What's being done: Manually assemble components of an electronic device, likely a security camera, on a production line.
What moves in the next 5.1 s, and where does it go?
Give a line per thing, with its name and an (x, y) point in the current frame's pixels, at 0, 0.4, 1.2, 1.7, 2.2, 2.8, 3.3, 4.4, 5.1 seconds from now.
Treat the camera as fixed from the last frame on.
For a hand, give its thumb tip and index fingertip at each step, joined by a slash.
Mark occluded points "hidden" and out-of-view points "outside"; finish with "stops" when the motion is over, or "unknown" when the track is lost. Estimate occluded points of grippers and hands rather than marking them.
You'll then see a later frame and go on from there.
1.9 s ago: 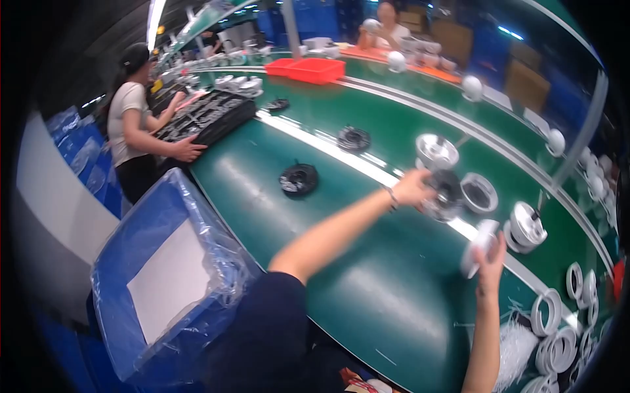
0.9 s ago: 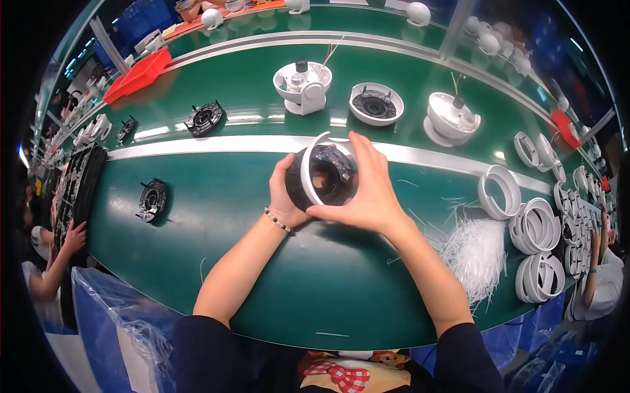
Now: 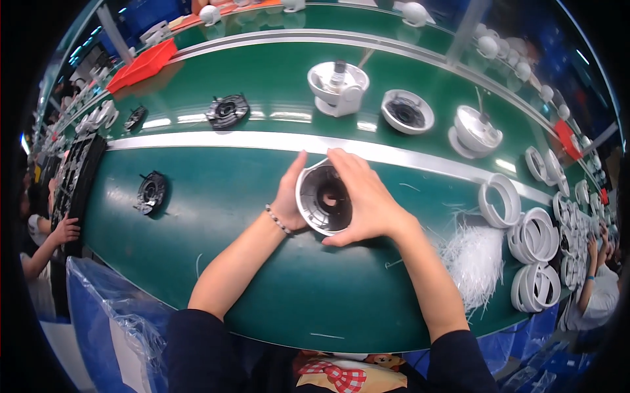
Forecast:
black round camera insert: (326, 197) (323, 185) (292, 111) (342, 109) stops
white plastic housing ring: (326, 197) (323, 181) (293, 111) (343, 109) stops
black round camera insert: (227, 111) (227, 111) (227, 111) (227, 111) (279, 126) (281, 171) (275, 169) (262, 184) (248, 188)
white plastic housing ring: (499, 200) (499, 200) (499, 200) (499, 200) (492, 207) (348, 201) (325, 202) (266, 180) (247, 187)
left hand: (303, 151)/(345, 161) (334, 162)/(352, 151) (275, 102)/(282, 99) (246, 94)/(233, 79) (260, 123)/(252, 107) (262, 174)/(263, 161) (259, 184)/(245, 154) (216, 176)/(257, 166) (198, 157)/(241, 162)
right hand: (334, 235)/(337, 150) (333, 197)/(367, 138) (458, 216)/(481, 179) (510, 216)/(527, 201) (504, 191)/(503, 188) (383, 206)/(385, 173) (314, 233)/(332, 160) (237, 215)/(277, 140) (210, 219)/(242, 146)

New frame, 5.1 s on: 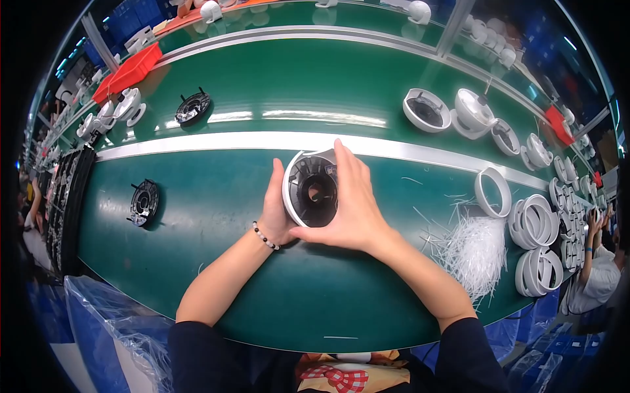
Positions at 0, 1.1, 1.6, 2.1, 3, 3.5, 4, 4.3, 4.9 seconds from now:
black round camera insert: (315, 191) (314, 103) stops
white plastic housing ring: (314, 190) (455, 129) stops
black round camera insert: (193, 108) (193, 108) (215, 106) (221, 76) (302, 151) (310, 157) (319, 158) (319, 159) (324, 161)
white plastic housing ring: (493, 193) (493, 193) (486, 192) (399, 195) (331, 151) (330, 153) (318, 160) stops
left hand: (274, 156)/(327, 161) (264, 84)/(256, 88) (221, 100)/(212, 101) (218, 86)/(212, 81) (309, 188)/(311, 144) (274, 130)/(322, 130) (278, 135)/(326, 136) (272, 131)/(323, 132) (282, 134)/(331, 141)
right hand: (301, 229)/(342, 143) (477, 223)/(489, 204) (483, 220)/(486, 211) (419, 241)/(415, 237) (307, 173)/(365, 115) (312, 203)/(366, 108) (294, 198)/(362, 122) (294, 206)/(361, 120) (294, 206)/(357, 127)

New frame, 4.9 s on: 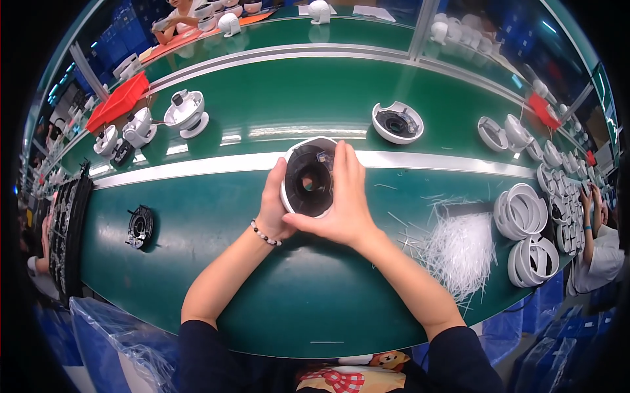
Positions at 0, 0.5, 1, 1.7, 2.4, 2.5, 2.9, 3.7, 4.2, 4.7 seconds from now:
black round camera insert: (311, 180) (340, 162) (325, 114) (335, 116) stops
white plastic housing ring: (311, 178) (342, 159) (326, 114) (334, 117) stops
black round camera insert: (140, 227) (140, 227) (140, 227) (140, 227) (124, 238) (131, 222) (212, 159) (226, 212) (206, 211) (189, 214)
white plastic housing ring: (523, 208) (523, 208) (521, 206) (523, 180) (302, 256) (301, 257) (292, 238) (231, 209) (215, 207) (196, 211)
left hand: (276, 154)/(322, 156) (291, 151)/(314, 145) (278, 98)/(285, 103) (133, 141)/(130, 137) (138, 226)/(130, 219) (144, 207)/(135, 207) (219, 152)/(214, 140) (206, 178)/(247, 172) (199, 185)/(229, 172) unknown
right hand: (293, 218)/(344, 140) (293, 194)/(354, 140) (526, 185)/(529, 178) (545, 160)/(546, 157) (319, 278)/(310, 200) (317, 289)/(306, 209) (309, 258)/(316, 178) (242, 249)/(253, 149) (219, 244)/(242, 161) (201, 245)/(223, 165)

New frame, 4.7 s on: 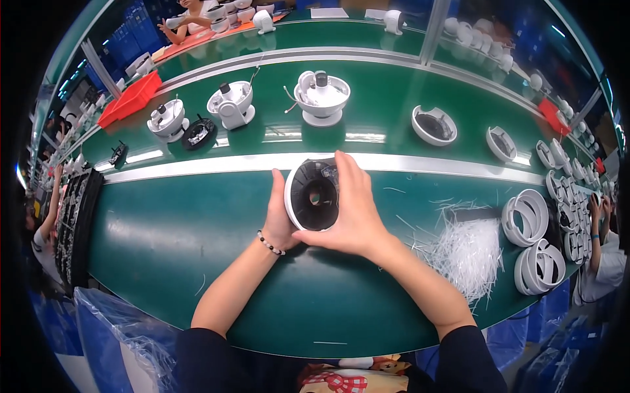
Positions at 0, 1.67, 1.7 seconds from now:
black round camera insert: (316, 196) (401, 123) (401, 122)
white plastic housing ring: (315, 195) (394, 125) (393, 124)
right hand: (306, 232)/(345, 154) (516, 230)/(528, 207) (521, 224)/(532, 203)

